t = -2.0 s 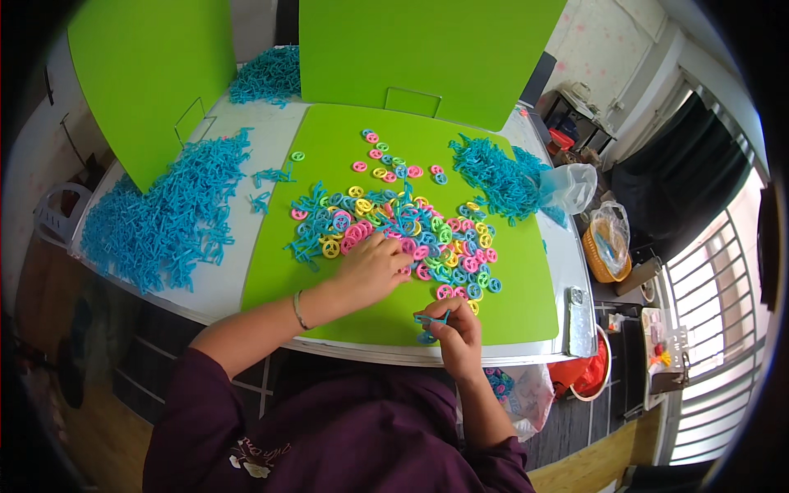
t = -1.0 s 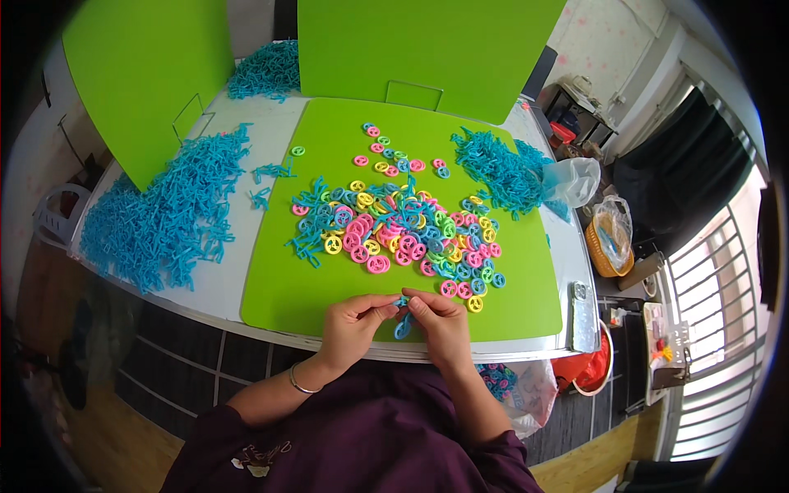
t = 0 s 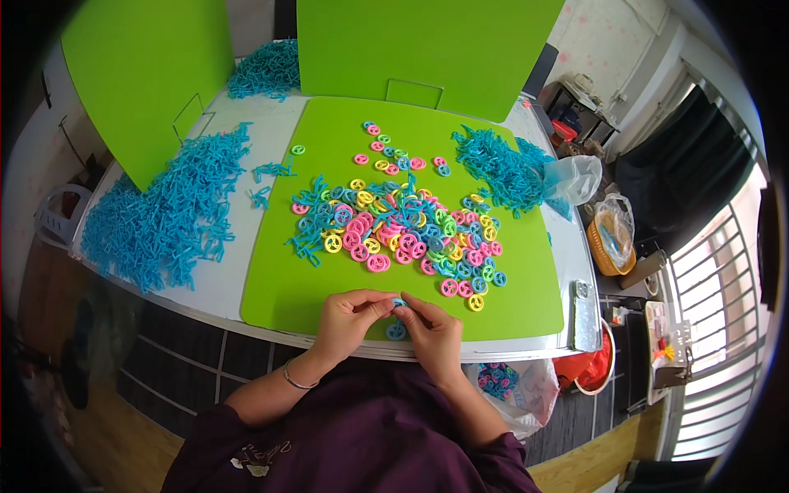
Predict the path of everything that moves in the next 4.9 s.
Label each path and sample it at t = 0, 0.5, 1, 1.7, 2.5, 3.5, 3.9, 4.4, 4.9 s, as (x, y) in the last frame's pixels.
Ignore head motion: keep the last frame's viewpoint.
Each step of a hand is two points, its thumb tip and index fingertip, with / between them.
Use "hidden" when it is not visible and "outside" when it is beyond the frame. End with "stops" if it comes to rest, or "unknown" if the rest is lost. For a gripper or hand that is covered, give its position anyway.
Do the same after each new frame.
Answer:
teal plastic frame with blue wheel: (397, 325) (439, 337) hidden hidden hidden hidden hidden hidden hidden
blue plastic wheel: (398, 302) (428, 324) hidden hidden hidden hidden hidden hidden hidden
pink plastic wheel: (376, 263) (376, 263) (376, 263) (392, 280) (390, 291) (388, 289) (436, 315) (445, 330) (429, 330)
teal plastic frame: hidden hidden hidden (447, 258) (404, 293) (396, 315) (453, 296) (442, 305) (432, 306)
pink plastic wheel: (449, 287) (449, 287) (449, 287) (449, 287) (449, 287) (449, 287) (449, 287) (424, 300) (407, 304)
left hand: (387, 303)/(392, 294) (376, 302)/(367, 257) (361, 264)/(363, 248) (383, 275)/(392, 270) (382, 286)/(388, 281) (379, 280)/(387, 279) (413, 299)/(417, 288) (416, 293)/(420, 292) (404, 295)/(416, 296)
right hand: (400, 311)/(405, 298) (441, 339)/(448, 316) (514, 376)/(523, 353) (443, 265)/(450, 250) (398, 301)/(399, 288) (415, 306)/(412, 281) (453, 298)/(443, 288) (446, 293)/(437, 291) (422, 300)/(415, 294)

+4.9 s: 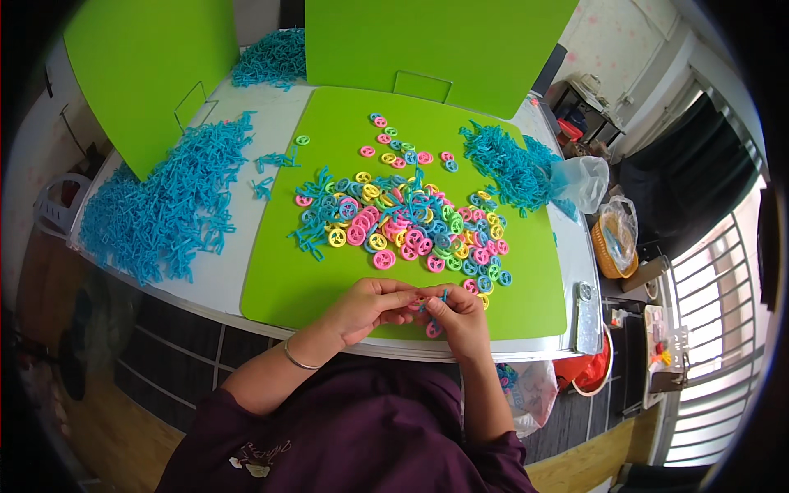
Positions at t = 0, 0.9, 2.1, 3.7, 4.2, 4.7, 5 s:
yellow plastic wheel: (337, 237) (337, 237) (337, 237) (398, 302) (399, 299) (396, 286) (396, 288)
teal plastic frame: hidden hidden (330, 253) (409, 304) (414, 306) (415, 303) (393, 317)
left hand: (409, 293)/(421, 293) (409, 291)/(416, 292) (326, 259)/(318, 241) (394, 290)/(391, 296) (392, 288)/(389, 296) (394, 291)/(392, 304) (389, 287)/(393, 303)
right hand: (428, 298)/(420, 291) (427, 291)/(421, 289) (410, 328)/(403, 309) (410, 303)/(406, 300) (412, 291)/(415, 299) (426, 293)/(419, 270) (407, 330)/(401, 297)

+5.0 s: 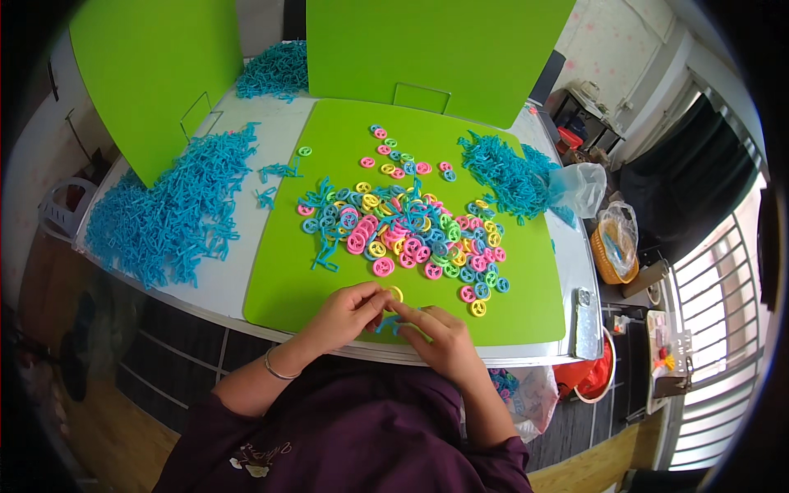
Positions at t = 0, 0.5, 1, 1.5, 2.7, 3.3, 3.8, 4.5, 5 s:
yellow plastic wheel: (394, 295) (415, 313) (414, 308) (421, 315) hidden hidden hidden hidden hidden
teal plastic frame: (391, 323) (432, 300) (428, 291) (430, 292) (413, 293) (492, 354) hidden hidden hidden
yellow plastic wheel: hidden hidden hidden hidden (404, 284) (475, 347) hidden hidden hidden
left hand: (387, 294)/(391, 309) (371, 258)/(373, 247) (373, 253)/(377, 243) (376, 259)/(382, 251) (392, 280)/(401, 273) (370, 270)/(367, 243) (366, 280)/(366, 263) (370, 275)/(365, 263) (377, 260)/(379, 245)
right hand: (405, 335)/(399, 303) (430, 312)/(430, 301) (429, 293)/(422, 293) (428, 292)/(425, 299) (415, 299)/(416, 282) (487, 360)/(488, 344) (494, 339)/(496, 321) (415, 238)/(425, 228) (427, 247)/(431, 210)

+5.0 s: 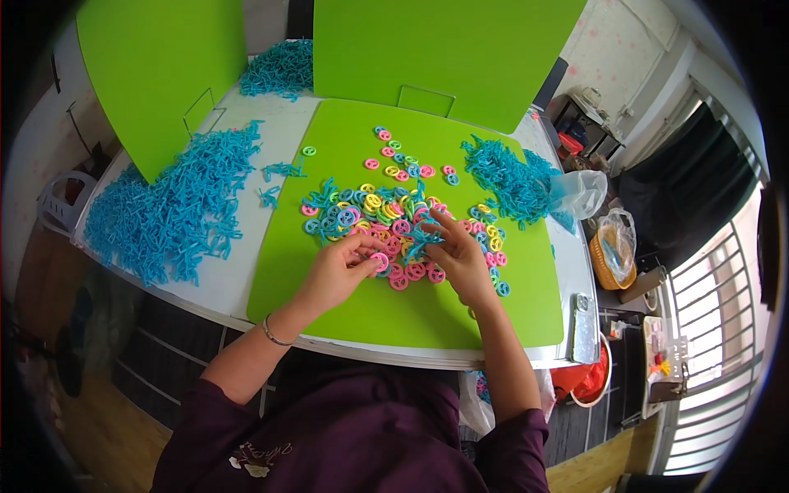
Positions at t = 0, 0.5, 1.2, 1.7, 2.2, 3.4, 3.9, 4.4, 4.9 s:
pink plastic wheel: (378, 261) (378, 262) (378, 267) (377, 282) (382, 292) (369, 253) (402, 262) stops
teal plastic frame: (422, 242) (415, 245) (391, 256) (397, 276) (400, 281) (419, 256) (414, 281) (398, 286) (398, 285)
left hand: (379, 262)/(382, 247) (381, 263)/(385, 247) (380, 260)/(385, 252) (385, 267)/(392, 259) (388, 280)/(400, 274) (372, 251)/(373, 239) (387, 261)/(392, 254) (382, 267)/(388, 262) (385, 269)/(389, 257)
right hand: (429, 250)/(434, 213) (423, 253)/(426, 224) (412, 260)/(413, 226) (410, 265)/(394, 257) (410, 271)/(404, 268) (427, 254)/(421, 254) (418, 255)/(412, 254) (405, 265)/(403, 266) (402, 270)/(404, 267)

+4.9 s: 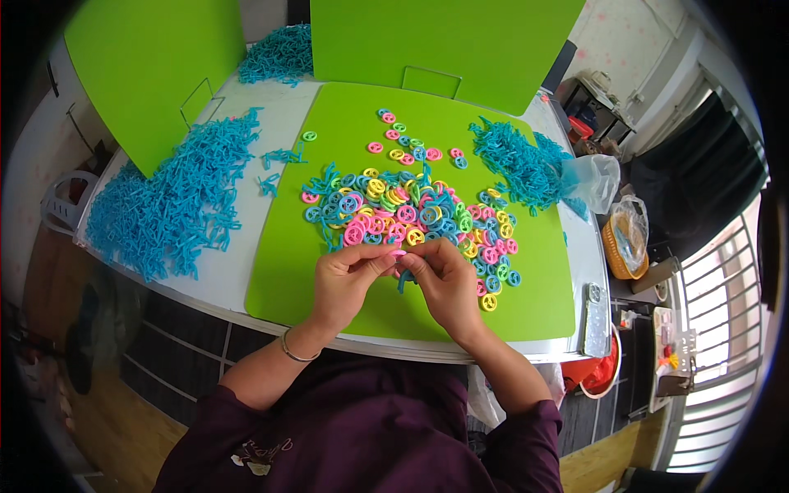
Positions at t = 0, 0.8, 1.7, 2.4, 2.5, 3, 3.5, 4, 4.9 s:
pink plastic wheel: (397, 253) hidden (442, 312) (411, 307) (409, 305) (403, 308) hidden hidden hidden
teal plastic frame: (404, 275) (443, 255) (451, 292) (423, 287) (422, 285) (416, 292) (414, 290) (517, 366) hidden
pink plastic wheel: hidden hidden (378, 254) (405, 275) (405, 279) (408, 283) (405, 282) (507, 358) hidden
left hand: (389, 258)/(394, 246) (387, 249)/(393, 236) (376, 264)/(379, 253) (399, 274)/(409, 263) (399, 276)/(409, 264) (399, 279)/(409, 269) (394, 279)/(407, 270) (366, 256)/(364, 226) (401, 266)/(400, 253)
right hand: (408, 259)/(410, 256) (439, 263)/(443, 245) (451, 296)/(449, 288) (421, 291)/(418, 278) (422, 289)/(419, 278) (409, 299)/(413, 278) (414, 297)/(419, 275) (507, 375)/(516, 356) (447, 301)/(451, 283)

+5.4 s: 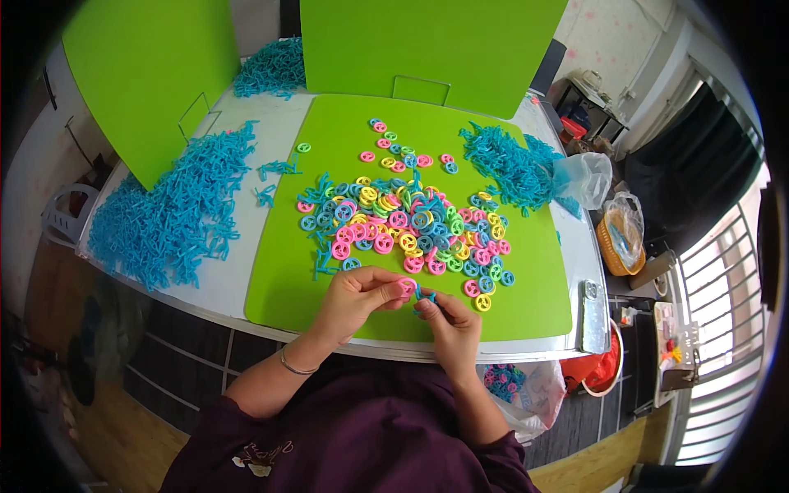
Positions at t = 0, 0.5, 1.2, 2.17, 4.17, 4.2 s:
pink plastic wheel: (406, 287) (409, 296) (406, 299) (422, 337) stops
teal plastic frame: (424, 297) (417, 303) (409, 322) (428, 312) stops
pink plastic wheel: hidden hidden hidden (407, 295) (403, 312) (403, 312)
left hand: (400, 287)/(404, 284) (399, 292)/(405, 289) (398, 278)/(407, 283) (403, 286)/(402, 292) (405, 296)/(399, 300) (405, 296)/(399, 300)
right hand: (422, 304)/(422, 291) (418, 310)/(420, 293) (422, 335)/(412, 328) (426, 305)/(425, 303) (415, 309)/(412, 307) (415, 309)/(413, 307)

